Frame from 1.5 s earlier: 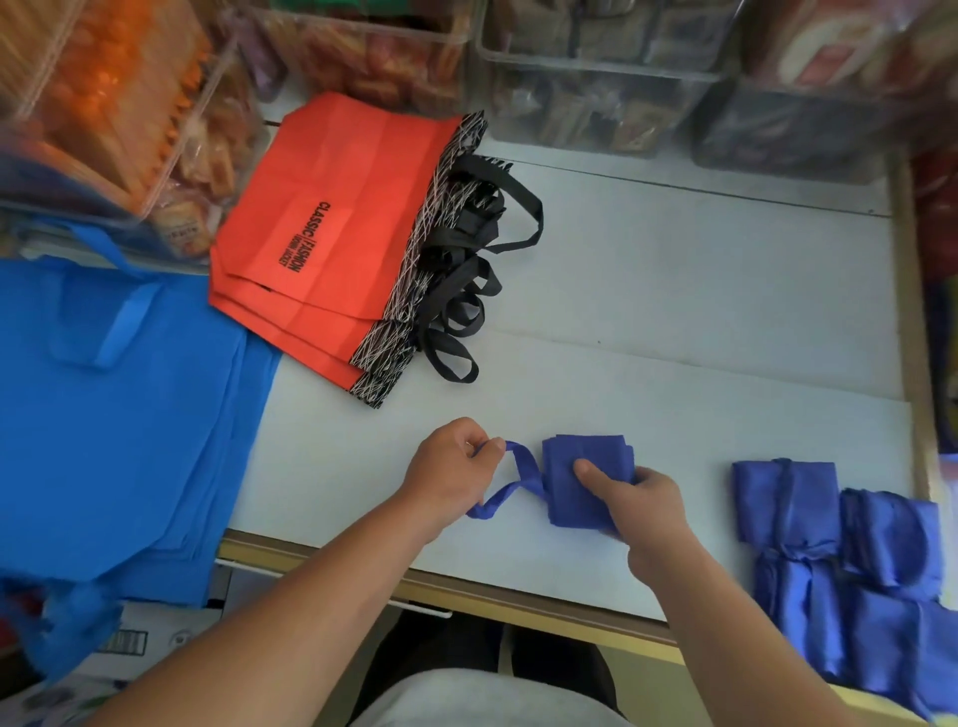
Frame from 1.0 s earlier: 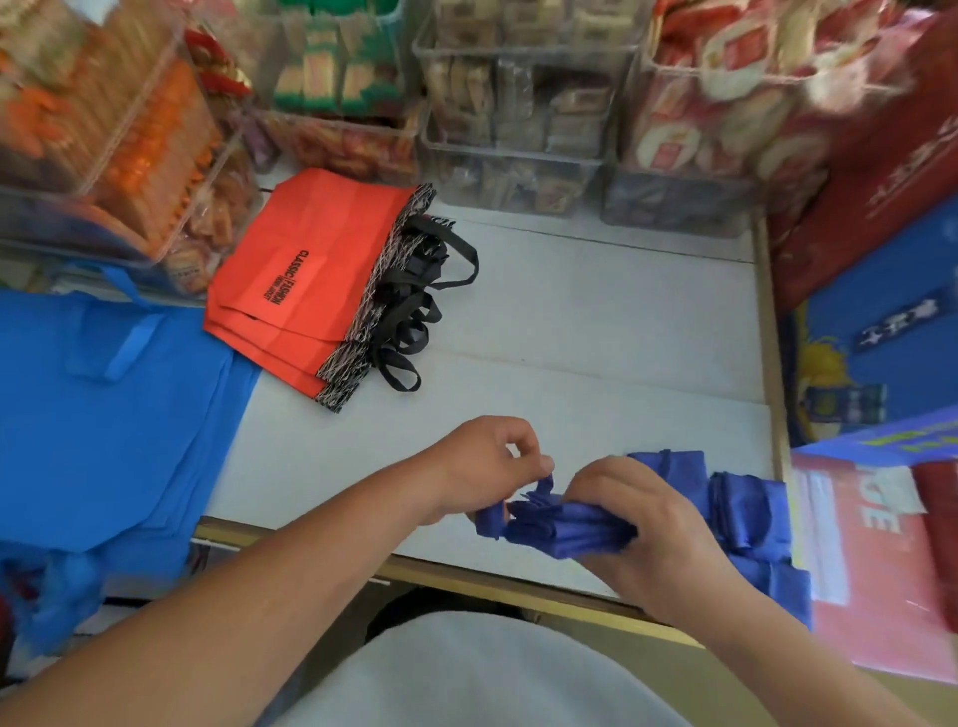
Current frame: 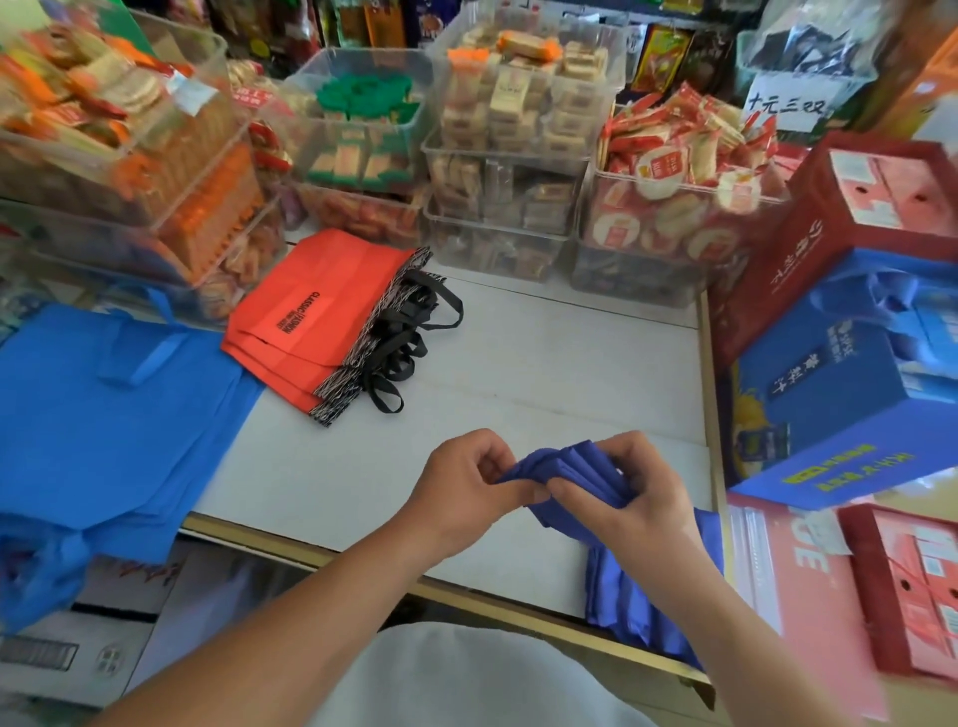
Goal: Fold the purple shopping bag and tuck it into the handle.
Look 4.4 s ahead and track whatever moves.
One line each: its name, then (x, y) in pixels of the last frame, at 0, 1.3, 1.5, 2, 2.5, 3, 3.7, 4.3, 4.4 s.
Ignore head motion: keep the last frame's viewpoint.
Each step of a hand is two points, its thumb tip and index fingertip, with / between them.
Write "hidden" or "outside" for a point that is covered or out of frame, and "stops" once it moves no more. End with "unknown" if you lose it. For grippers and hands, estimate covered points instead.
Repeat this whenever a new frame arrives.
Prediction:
purple shopping bag: (572, 480) (588, 497) (589, 497) (591, 497) (592, 478) (583, 481) (548, 485) (653, 509) (666, 508)
left hand: (548, 488)/(515, 477) (563, 478)/(555, 474) (564, 461)/(569, 470) (563, 472)/(566, 479) (561, 453)/(564, 441) (546, 457)/(559, 454) (527, 428)/(534, 395) (673, 474)/(662, 455) (693, 475)/(680, 454)
right hand: (550, 487)/(585, 468) (569, 526)/(580, 469) (574, 512)/(577, 473) (581, 504)/(589, 471) (583, 476)/(596, 458) (560, 476)/(572, 455) (549, 443)/(549, 439) (694, 481)/(685, 458) (712, 484)/(703, 462)

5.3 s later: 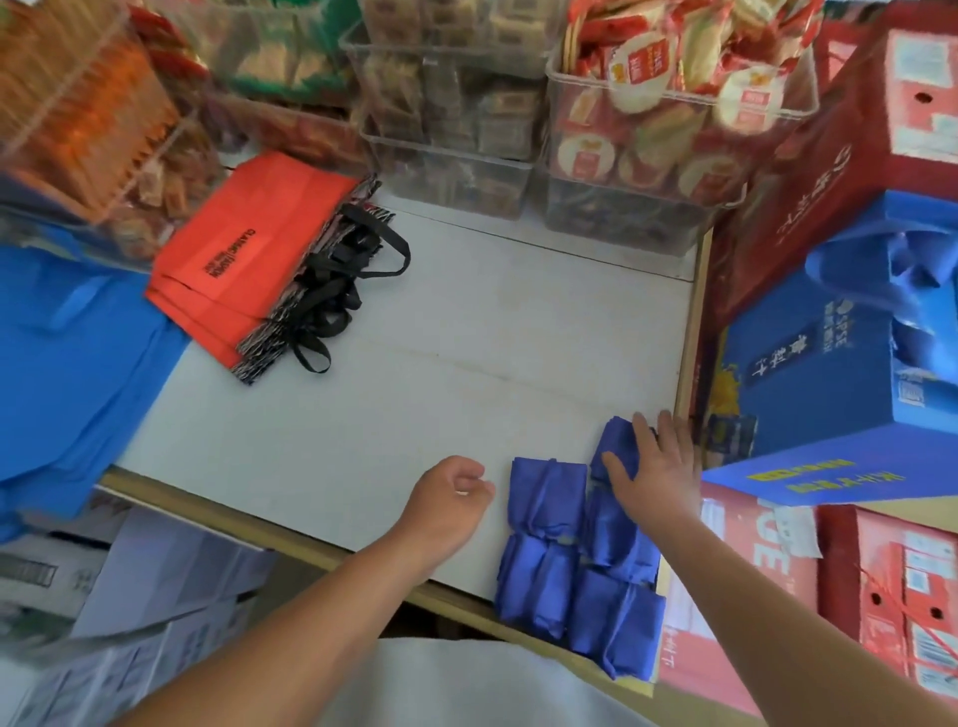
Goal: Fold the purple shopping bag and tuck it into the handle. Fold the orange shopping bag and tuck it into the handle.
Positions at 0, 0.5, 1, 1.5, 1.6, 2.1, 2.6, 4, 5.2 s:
purple shopping bag: (618, 447) (668, 469) stops
orange shopping bag with black handles: (257, 240) (257, 240) (257, 240) (256, 234) (249, 233) (259, 323) (362, 429) (330, 449) (354, 441)
left hand: (484, 482)/(480, 470) (333, 444)/(337, 436) (218, 324)/(218, 304) (263, 323)/(263, 319) (260, 314)/(262, 315) (296, 391)/(312, 388) (288, 473)/(313, 422) (260, 383)/(263, 396) (281, 453)/(297, 452)
right hand: (608, 454)/(634, 420) (372, 434)/(377, 446) (237, 351)/(235, 359) (247, 330)/(238, 336) (249, 328)/(243, 333) (386, 372)/(364, 356) (325, 466)/(359, 456) (414, 488)/(416, 494) (361, 498)/(394, 463)

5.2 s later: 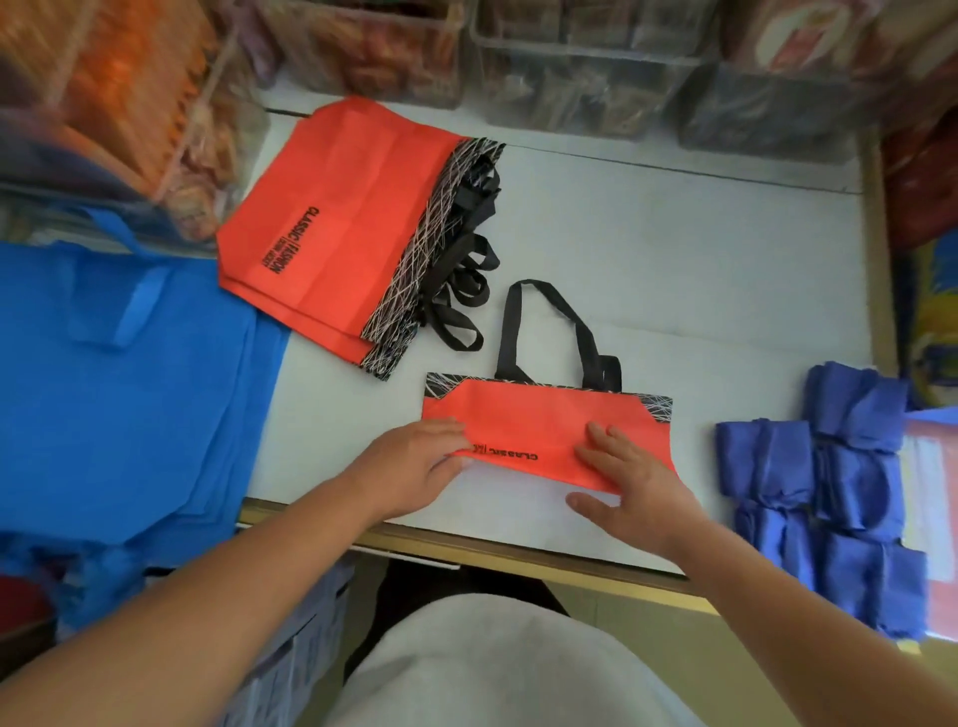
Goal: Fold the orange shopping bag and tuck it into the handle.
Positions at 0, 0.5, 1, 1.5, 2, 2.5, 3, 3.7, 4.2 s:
orange shopping bag with black handles: (546, 430) (552, 440) (557, 432) (574, 404) (583, 417) (587, 418) (608, 424) (612, 440) (581, 426)
left hand: (466, 457)/(469, 450) (454, 436)/(445, 402) (467, 480)/(456, 442) (526, 460)/(521, 452) (552, 445)/(544, 424) (550, 439)/(547, 440) (545, 430)/(529, 436) (573, 445)/(566, 453) (510, 425)/(522, 411)
right hand: (573, 494)/(580, 447) (635, 421)/(651, 432) (638, 381)/(655, 373) (575, 389)/(606, 333) (572, 422)/(577, 369) (568, 405)/(584, 362) (571, 395)/(589, 354) (577, 402)/(601, 370) (581, 383)/(617, 338)

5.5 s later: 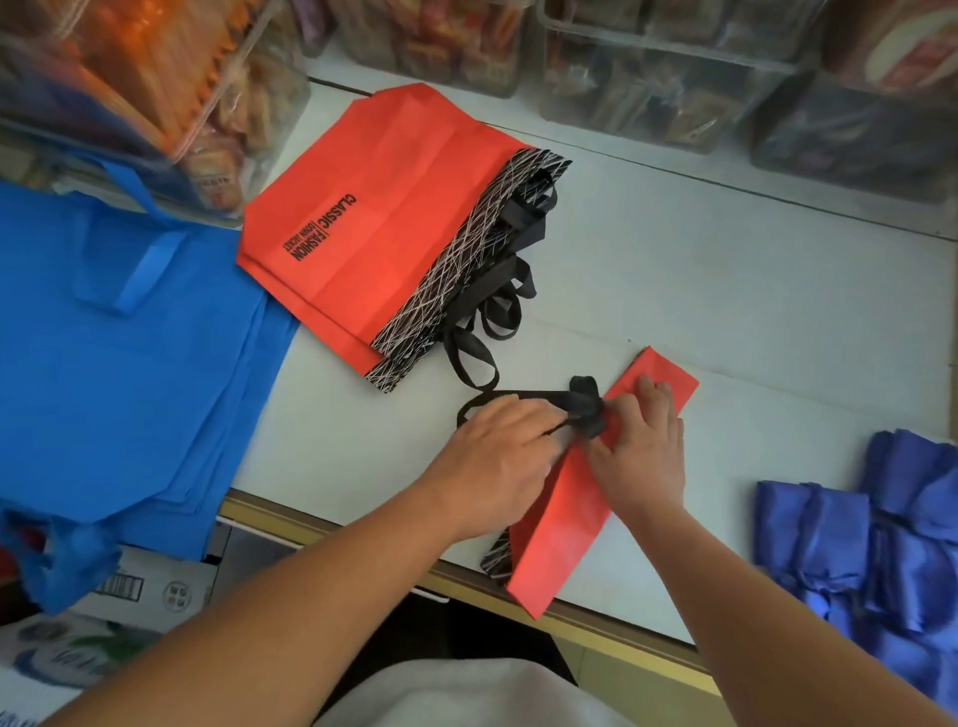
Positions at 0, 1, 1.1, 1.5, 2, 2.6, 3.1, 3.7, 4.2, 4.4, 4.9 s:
orange shopping bag with black handles: (584, 480) (624, 423) (632, 417) (642, 405) (602, 476) (593, 468) (596, 441) (575, 452) (566, 433) (560, 440) (553, 436)
left hand: (540, 456)/(555, 445) (574, 545)/(578, 465) (576, 548)/(580, 458) (592, 503)/(567, 490) (592, 467)/(574, 455) (583, 519)/(594, 469) (582, 473)/(580, 448) (559, 457)/(548, 424) (538, 467)/(553, 455) (500, 450)/(510, 439) (417, 459)/(411, 451)
right hand: (588, 428)/(604, 411) (606, 407)/(645, 369) (592, 442)/(618, 401) (618, 473)/(599, 433) (618, 473)/(613, 481) (591, 403)/(604, 403) (606, 398)/(603, 403) (584, 428)/(589, 424) (567, 429)/(572, 391) (557, 432)/(574, 387) (535, 440)/(569, 387)

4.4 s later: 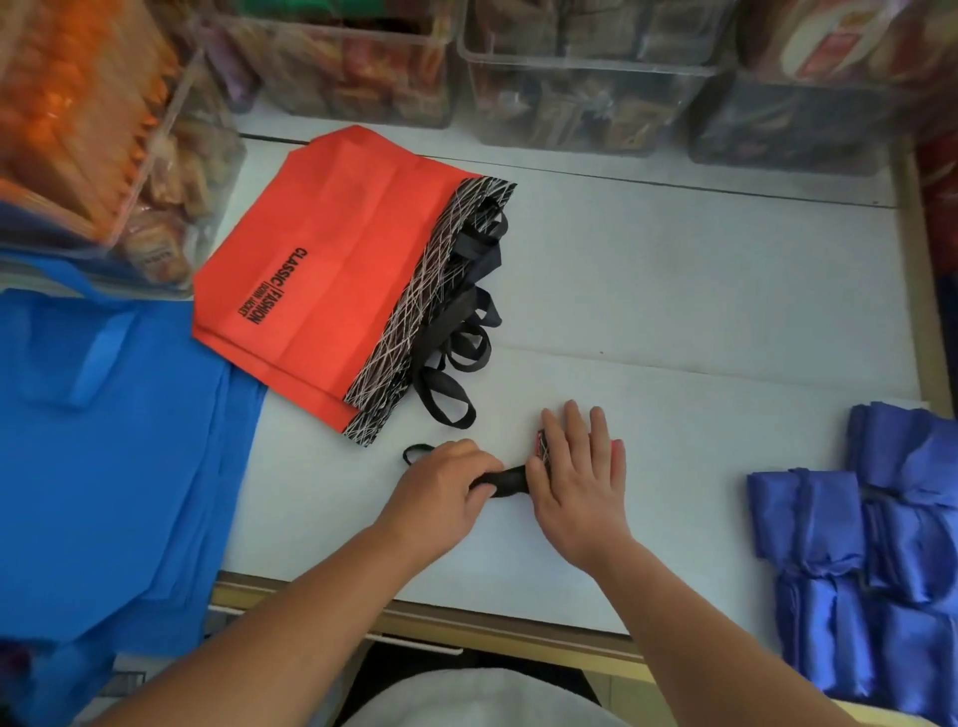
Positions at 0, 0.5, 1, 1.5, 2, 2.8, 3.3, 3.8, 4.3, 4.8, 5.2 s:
orange shopping bag with black handles: (546, 465) (537, 463) (540, 466) (537, 467) (535, 471) (576, 464) (573, 463) (574, 457) (568, 454) stops
left hand: (488, 485)/(497, 471) (404, 511)/(396, 503) (499, 540)/(486, 478) (502, 496)/(498, 488) (426, 437)/(422, 463) (476, 519)/(475, 498) (492, 480)/(481, 479) (465, 471)/(456, 492) (467, 515)/(467, 499) (468, 507)/(458, 514) (487, 442)/(471, 459)
right hand: (541, 459)/(552, 408) (521, 469)/(547, 408) (519, 474)/(545, 410) (535, 464)/(545, 410) (498, 475)/(535, 422) (543, 469)/(570, 412) (548, 463)/(569, 414) (507, 480)/(572, 412) (503, 469)/(574, 409) (504, 475)/(569, 411) (507, 475)/(564, 412)

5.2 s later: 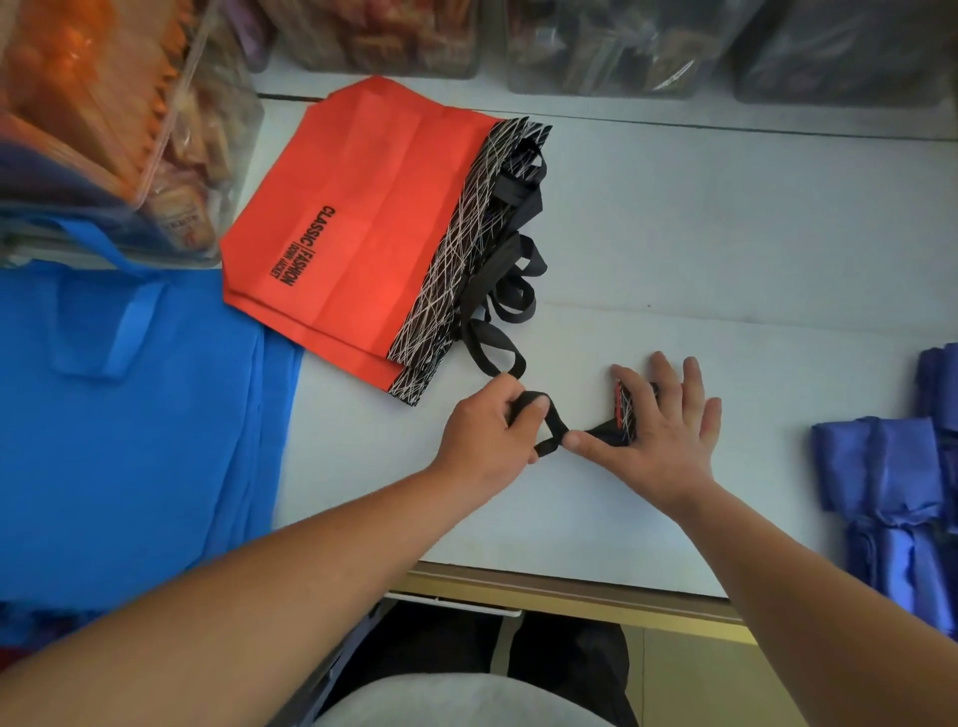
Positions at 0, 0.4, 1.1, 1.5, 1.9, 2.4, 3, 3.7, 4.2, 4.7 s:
orange shopping bag with black handles: (626, 414) (622, 413) (617, 411) (655, 422) (775, 470) outside outside outside outside outside
left hand: (542, 398)/(525, 416) (545, 409)/(521, 442) (551, 396)/(529, 422) (553, 398)/(536, 422) (645, 414)/(620, 434) outside outside outside outside outside
right hand: (566, 430)/(616, 368) (551, 431)/(621, 370) (609, 414)/(609, 370) (635, 410)/(674, 420) (776, 483)/(798, 460) outside outside outside outside outside

